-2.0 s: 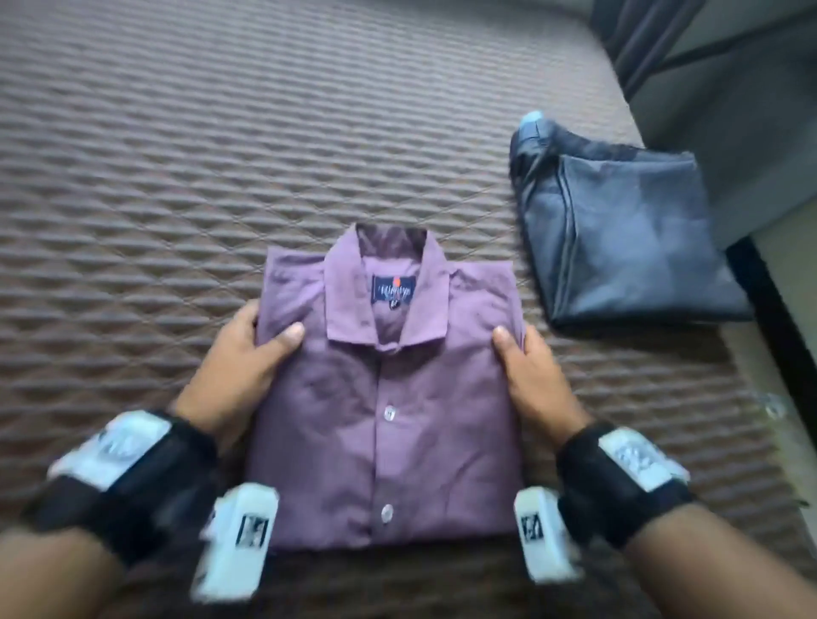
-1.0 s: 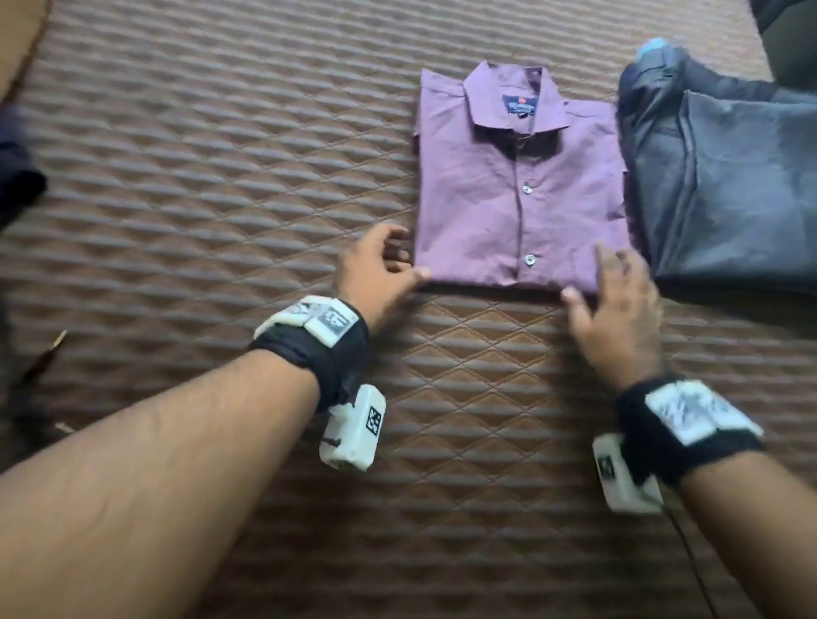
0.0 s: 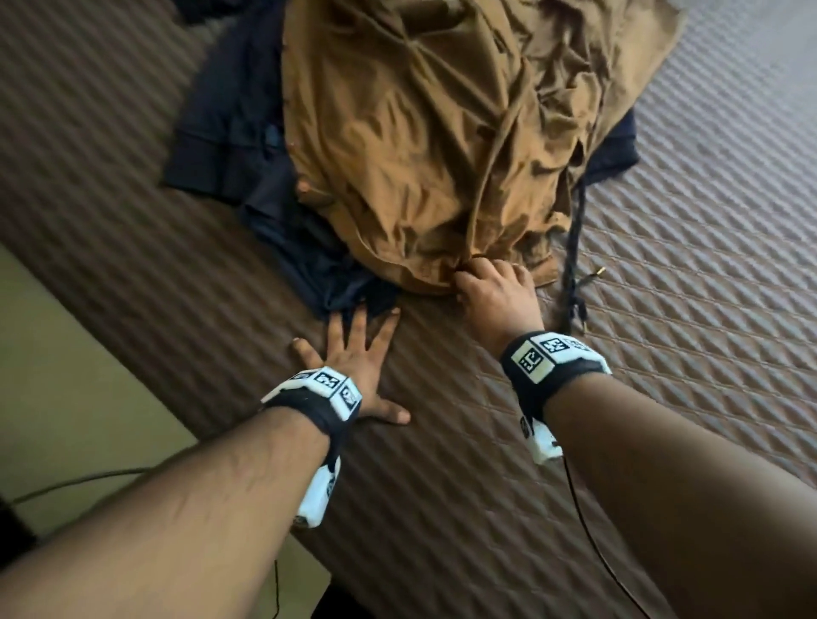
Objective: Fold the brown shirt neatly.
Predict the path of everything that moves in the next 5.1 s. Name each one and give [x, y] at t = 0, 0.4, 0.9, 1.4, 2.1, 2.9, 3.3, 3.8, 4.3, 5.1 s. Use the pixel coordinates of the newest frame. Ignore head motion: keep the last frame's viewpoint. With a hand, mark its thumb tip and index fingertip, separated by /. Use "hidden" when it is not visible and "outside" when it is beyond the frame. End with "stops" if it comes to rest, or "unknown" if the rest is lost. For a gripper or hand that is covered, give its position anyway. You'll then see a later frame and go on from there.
brown shirt: [453, 128] [482, 35] outside hidden outside outside outside outside outside outside
left hand: [409, 418]/[395, 309] [407, 280]/[355, 173] unknown
right hand: [461, 297]/[454, 282] [561, 245]/[571, 191] unknown

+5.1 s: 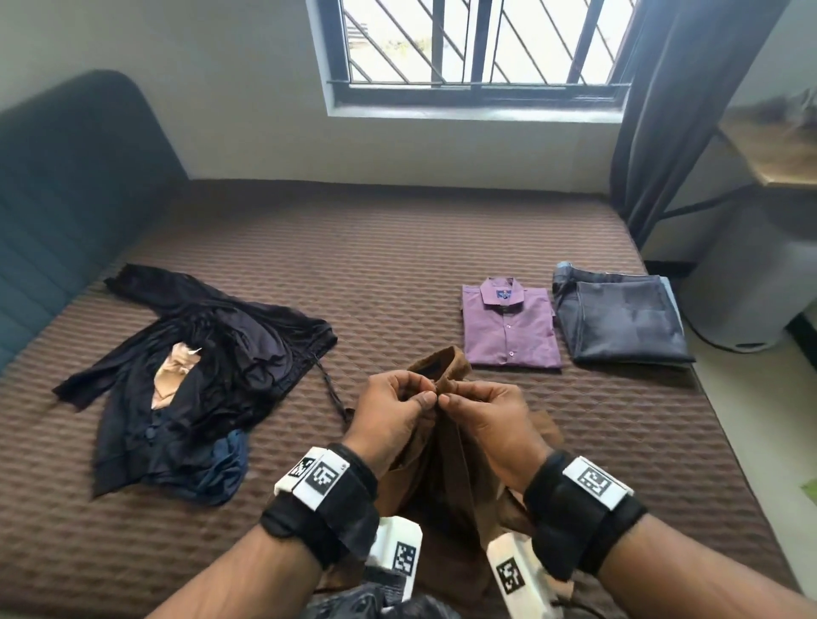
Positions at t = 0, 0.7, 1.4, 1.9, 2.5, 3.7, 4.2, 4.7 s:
brown shirt: [449, 479] [437, 484] [444, 508] [465, 517] [491, 531] [443, 502] [395, 493] [380, 483]
left hand: [431, 397]/[434, 395] [419, 396]/[416, 393] [419, 421]/[420, 418] [422, 429]/[430, 421] [437, 454]/[417, 439] [397, 408]/[405, 410] [365, 394]/[365, 402] [360, 388]/[356, 397]
right hand: [442, 401]/[433, 388] [441, 406]/[429, 388] [437, 450]/[414, 420] [450, 429]/[442, 417] [451, 465]/[446, 448] [413, 421]/[410, 405] [371, 412]/[375, 391] [359, 407]/[365, 397]

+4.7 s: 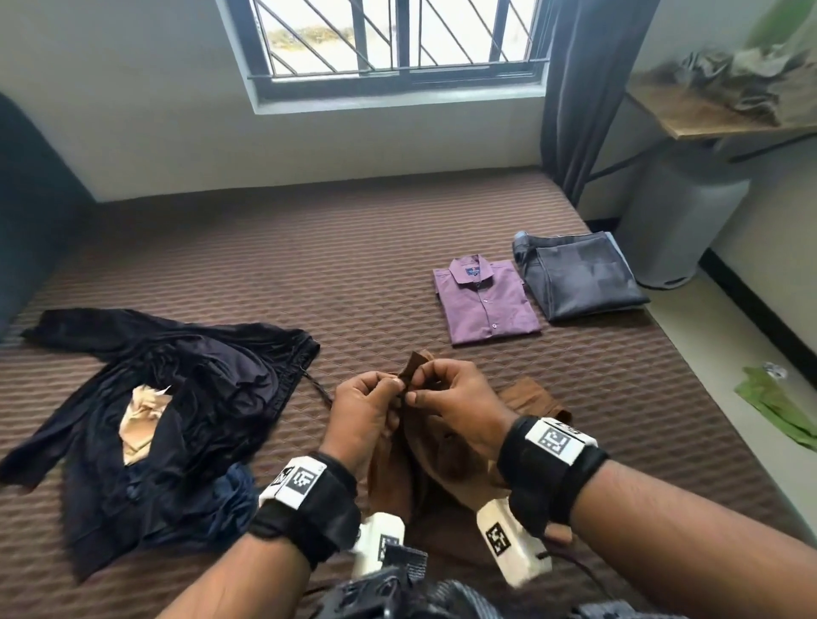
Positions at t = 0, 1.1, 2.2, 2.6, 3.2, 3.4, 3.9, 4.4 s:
brown shirt: [447, 470] [456, 474] [469, 433] [510, 427] [555, 435] [552, 441] [543, 436] [538, 435]
left hand: [398, 383]/[401, 392] [411, 384]/[415, 391] [364, 345]/[366, 330] [466, 341]/[458, 300] [535, 346]/[525, 250] [530, 352]/[548, 302] [525, 338]/[510, 346] [514, 354]/[506, 355]
right hand: [404, 401]/[411, 389] [436, 423]/[456, 399] [475, 370]/[479, 366] [516, 332]/[505, 328] [533, 345]/[523, 324] [530, 350]/[518, 330] [531, 324]/[516, 315] [513, 331]/[510, 329]

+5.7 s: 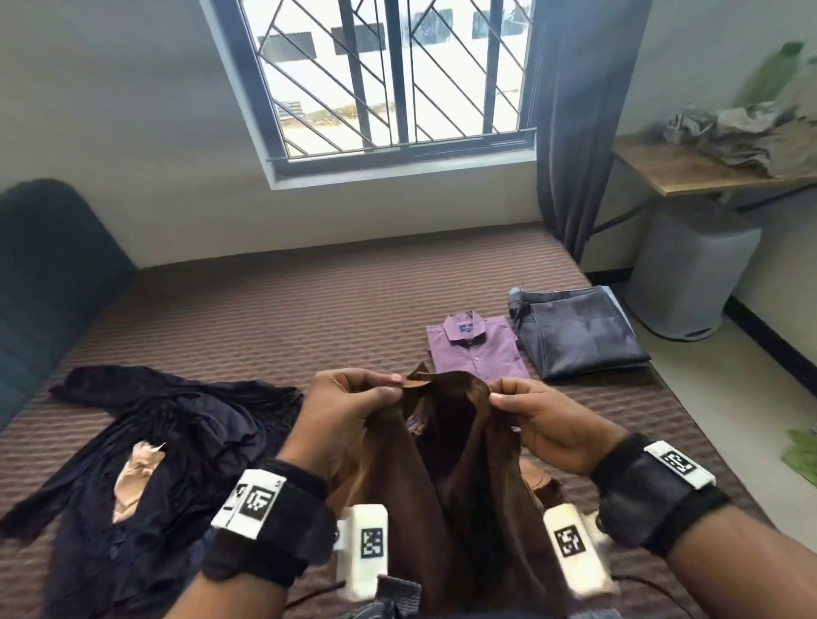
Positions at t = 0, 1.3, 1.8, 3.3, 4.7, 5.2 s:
brown shirt: [447, 498] [454, 499] [459, 500] [447, 479] [462, 478] [449, 470]
left hand: [396, 397]/[401, 388] [437, 391]/[439, 387] [425, 424]/[419, 395] [431, 377]/[441, 377] [433, 381]/[432, 376] [353, 358]/[371, 342]
right hand: [486, 401]/[477, 399] [444, 392]/[439, 385] [455, 393]/[457, 391] [442, 374]/[435, 362] [468, 360]/[471, 357] [509, 366]/[518, 363]

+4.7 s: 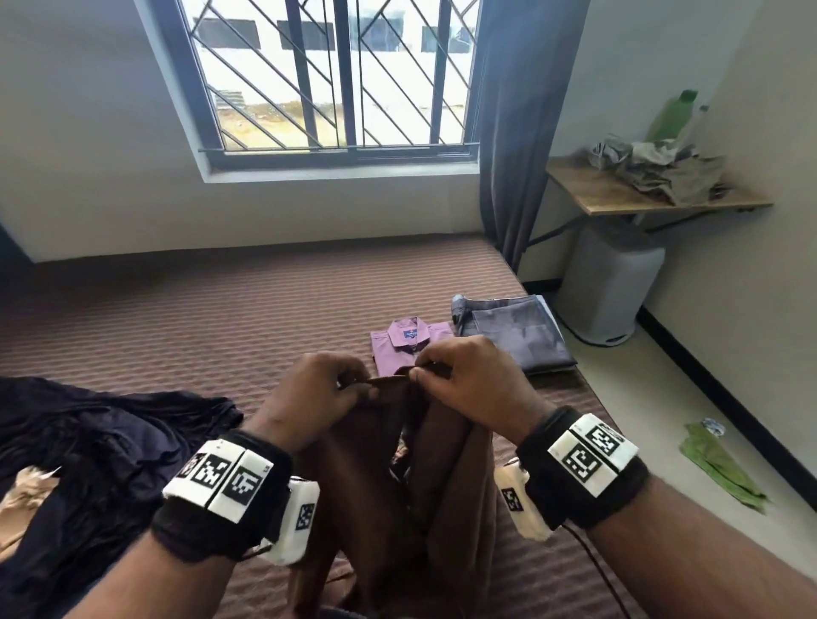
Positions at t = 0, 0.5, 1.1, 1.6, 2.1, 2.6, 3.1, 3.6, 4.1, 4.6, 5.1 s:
brown shirt: [402, 491] [389, 483] [397, 507] [386, 494] [409, 510] [405, 503] [418, 508] [404, 503] [409, 516] [413, 521] [408, 523]
left hand: [374, 391]/[374, 386] [289, 369]/[309, 351] [298, 407]/[305, 402] [377, 394]/[365, 349] [384, 414]/[389, 409] [366, 413]/[375, 372] [374, 442]/[367, 428] [293, 388]/[308, 381] [393, 411]/[405, 403] [400, 419]/[404, 412] [399, 426]/[407, 421]
right hand: [410, 369]/[413, 366] [451, 374]/[459, 371] [447, 419]/[460, 414] [397, 386]/[389, 380] [396, 411]/[383, 406] [397, 390]/[404, 389] [443, 398]/[455, 394] [453, 417]/[464, 413] [409, 409]/[405, 405] [411, 423]/[404, 413] [407, 430]/[406, 420]

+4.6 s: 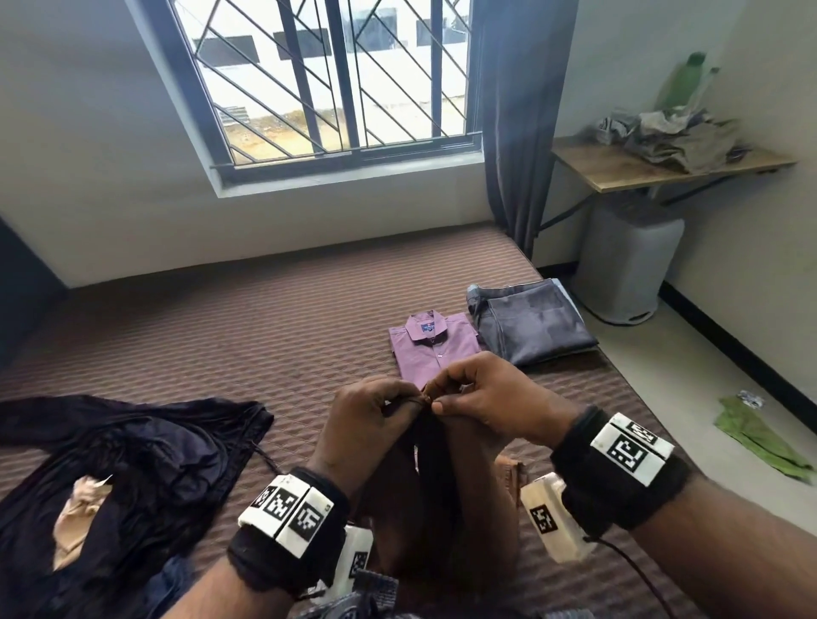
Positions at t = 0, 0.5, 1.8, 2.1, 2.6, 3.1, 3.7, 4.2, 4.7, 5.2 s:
brown shirt: [440, 498] [436, 500] [423, 465] [432, 471] [424, 468] [427, 469] [451, 477] [475, 473] [477, 480] [566, 481]
left hand: [421, 402]/[425, 396] [420, 409]/[428, 404] [330, 343]/[329, 341] [404, 353]/[414, 343] [411, 368]/[417, 346] [420, 369]/[436, 353] [422, 390]/[417, 393] [482, 436]/[486, 433] [377, 481]/[387, 476] [424, 474]/[420, 452]
right hand: [432, 406]/[425, 397] [429, 414]/[427, 404] [467, 371]/[493, 377] [433, 354]/[428, 353] [430, 373]/[419, 357] [427, 369]/[418, 360] [464, 377]/[460, 374] [483, 404]/[479, 453] [518, 429]/[501, 430] [597, 420]/[569, 422]

